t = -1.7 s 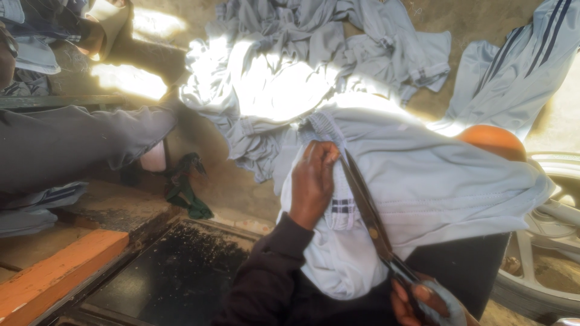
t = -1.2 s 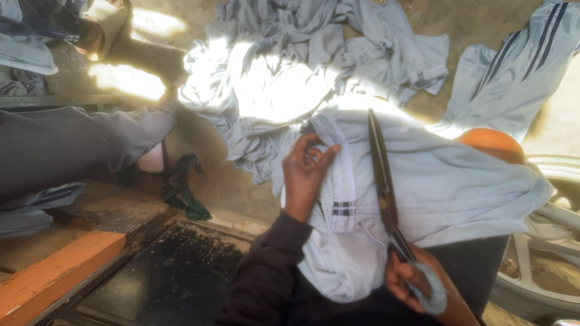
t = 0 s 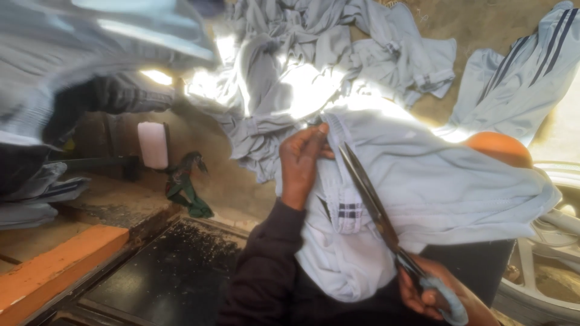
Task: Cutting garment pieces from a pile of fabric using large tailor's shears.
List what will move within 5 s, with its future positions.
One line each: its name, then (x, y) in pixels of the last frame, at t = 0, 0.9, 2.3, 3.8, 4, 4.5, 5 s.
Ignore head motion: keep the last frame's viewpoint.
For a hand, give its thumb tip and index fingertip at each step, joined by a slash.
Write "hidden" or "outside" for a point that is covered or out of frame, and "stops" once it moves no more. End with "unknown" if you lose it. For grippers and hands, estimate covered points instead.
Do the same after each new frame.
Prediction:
large tailor's shears: (388, 235) (386, 230) (397, 191) (412, 131) (411, 132) (415, 130) (419, 229)
light blue shorts with navy stripes: (403, 195) (404, 195) (404, 196) (410, 205) (407, 205) stops
left hand: (324, 129)/(330, 137) (326, 129)/(330, 149) (340, 145)/(334, 138) (361, 179)/(358, 167) (370, 183)/(355, 164) (355, 166)/(354, 169) (369, 176)/(366, 170)
right hand: (428, 296)/(407, 287) (419, 288)/(405, 279) (401, 245)/(398, 247) (387, 191)/(402, 185) (387, 191)/(402, 185) (391, 190)/(405, 185) (428, 302)/(428, 287)

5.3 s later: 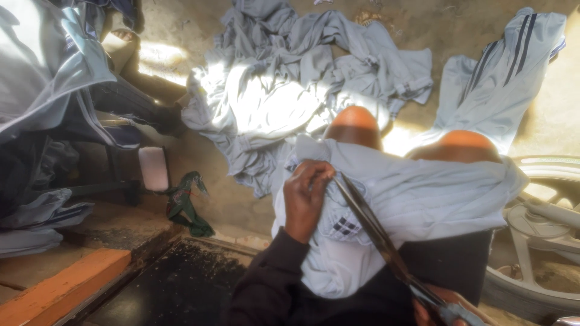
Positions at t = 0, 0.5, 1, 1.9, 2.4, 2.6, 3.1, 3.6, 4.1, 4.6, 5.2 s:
large tailor's shears: (396, 263) (388, 248) (386, 245) (384, 151) (388, 131) (372, 139) (366, 139) (367, 140) (408, 228) (415, 266) (400, 267)
left hand: (330, 171)/(332, 174) (329, 174)/(330, 173) (323, 173)/(324, 174) (353, 223)/(361, 205) (323, 158)/(325, 158) (330, 174)/(331, 165) (350, 187)/(344, 185) (323, 180)/(330, 184) (347, 193)/(340, 181) (340, 188)/(336, 178) (334, 181)/(335, 181)
right hand: (462, 324)/(423, 317) (437, 302)/(416, 300) (411, 286)/(412, 294) (369, 209)/(384, 208) (365, 203)/(377, 191) (357, 204)/(370, 191) (356, 204)/(370, 196) (359, 204)/(372, 196) (422, 317)/(422, 288) outside/(437, 320) outside

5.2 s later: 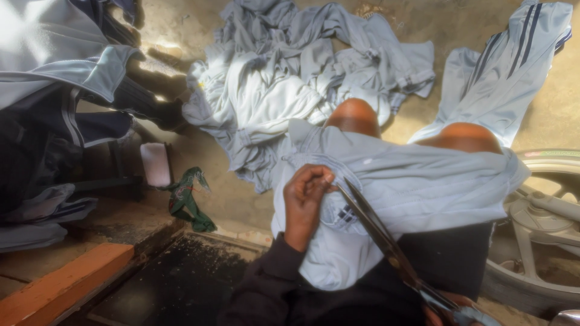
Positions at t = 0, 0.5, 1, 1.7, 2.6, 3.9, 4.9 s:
large tailor's shears: (399, 261) (381, 248) (417, 194) (371, 159) (395, 127) (429, 155) (512, 141)
light blue shorts with navy stripes: (376, 192) (375, 193) (376, 192) (373, 195) (367, 191) (366, 194) (362, 204)
left hand: (330, 174)/(332, 174) (329, 179)/(331, 180) (352, 205)/(335, 200) (349, 193)/(350, 190) (325, 154)/(324, 150) (277, 173)/(270, 147) (337, 213)/(320, 200)
right hand: (467, 323)/(431, 320) (432, 302)/(408, 302) (398, 267)/(416, 255) (367, 224)/(380, 217) (360, 192)/(373, 184) (376, 223)/(405, 215) (413, 226)/(440, 217)

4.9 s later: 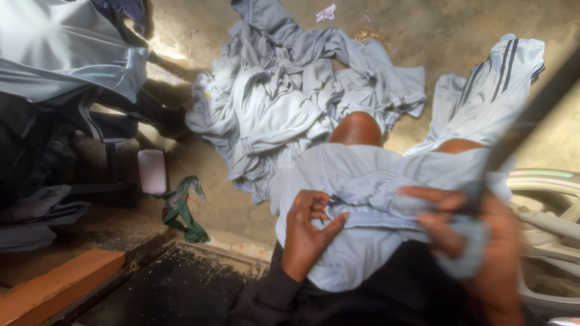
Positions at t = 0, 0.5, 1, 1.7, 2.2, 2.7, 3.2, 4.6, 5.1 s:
large tailor's shears: (507, 145) (378, 110) (361, 109) (381, 142) (363, 134) (371, 133) (436, 146) (418, 180) (402, 181)
light blue shorts with navy stripes: (372, 204) (368, 199) (377, 200) (374, 196) (371, 193) (371, 196) (374, 199) (373, 207) (390, 207)
left hand: (346, 214)/(330, 203) (323, 178)/(334, 168) (332, 195)/(329, 165) (344, 198)/(332, 159) (332, 186)/(328, 173) (310, 174)/(312, 178) (346, 197)/(328, 198) (312, 211)/(314, 196) (358, 173)/(347, 174)
right hand: (421, 221)/(446, 213) (343, 189)/(363, 172) (341, 163)/(357, 149) (352, 200)/(374, 194) (347, 192)/(361, 184) (353, 192)/(366, 185) (409, 209)/(427, 205) (384, 242)/(409, 235) (398, 235)/(416, 222)

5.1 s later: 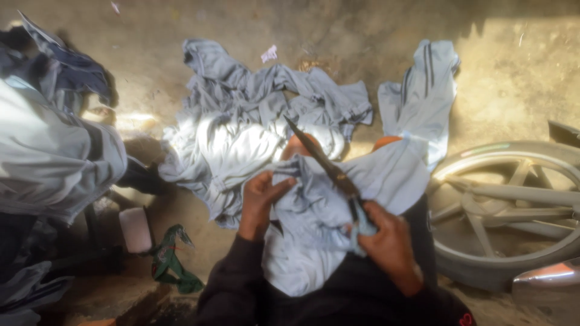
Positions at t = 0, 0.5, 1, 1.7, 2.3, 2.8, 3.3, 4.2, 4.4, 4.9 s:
large tailor's shears: (339, 179) hidden hidden (432, 220) (478, 172) (391, 122) (449, 143) (433, 141) (434, 139) (411, 161)
light blue shorts with navy stripes: (331, 204) outside outside (359, 224) (362, 209) (358, 200) (356, 201) (362, 207) stops
right hand: (347, 227)/(359, 212) outside unknown

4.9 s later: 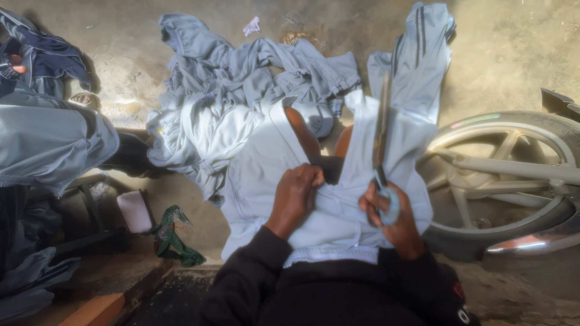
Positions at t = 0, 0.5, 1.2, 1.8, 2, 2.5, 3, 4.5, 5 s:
large tailor's shears: (380, 149) (377, 153) (372, 193) (393, 250) (382, 243) (389, 231) (392, 252) (373, 235) (388, 247)
light blue shorts with navy stripes: (328, 197) (331, 197) (330, 191) (333, 187) stops
left hand: (322, 179)/(320, 182) (330, 189)/(329, 188) (330, 185)/(326, 185) (321, 179)/(323, 182) (322, 179)/(323, 183) (324, 179)/(322, 173) (328, 179)/(329, 182) (324, 177)/(328, 179) (330, 181)/(329, 178)
right hand: (368, 192)/(369, 193) (363, 202)/(366, 197) (384, 242)/(387, 241) (454, 271)/(427, 292) (438, 265)/(414, 285) (437, 270)/(420, 281) (450, 289)/(423, 300) (401, 269)/(400, 289) (443, 285)/(415, 297)

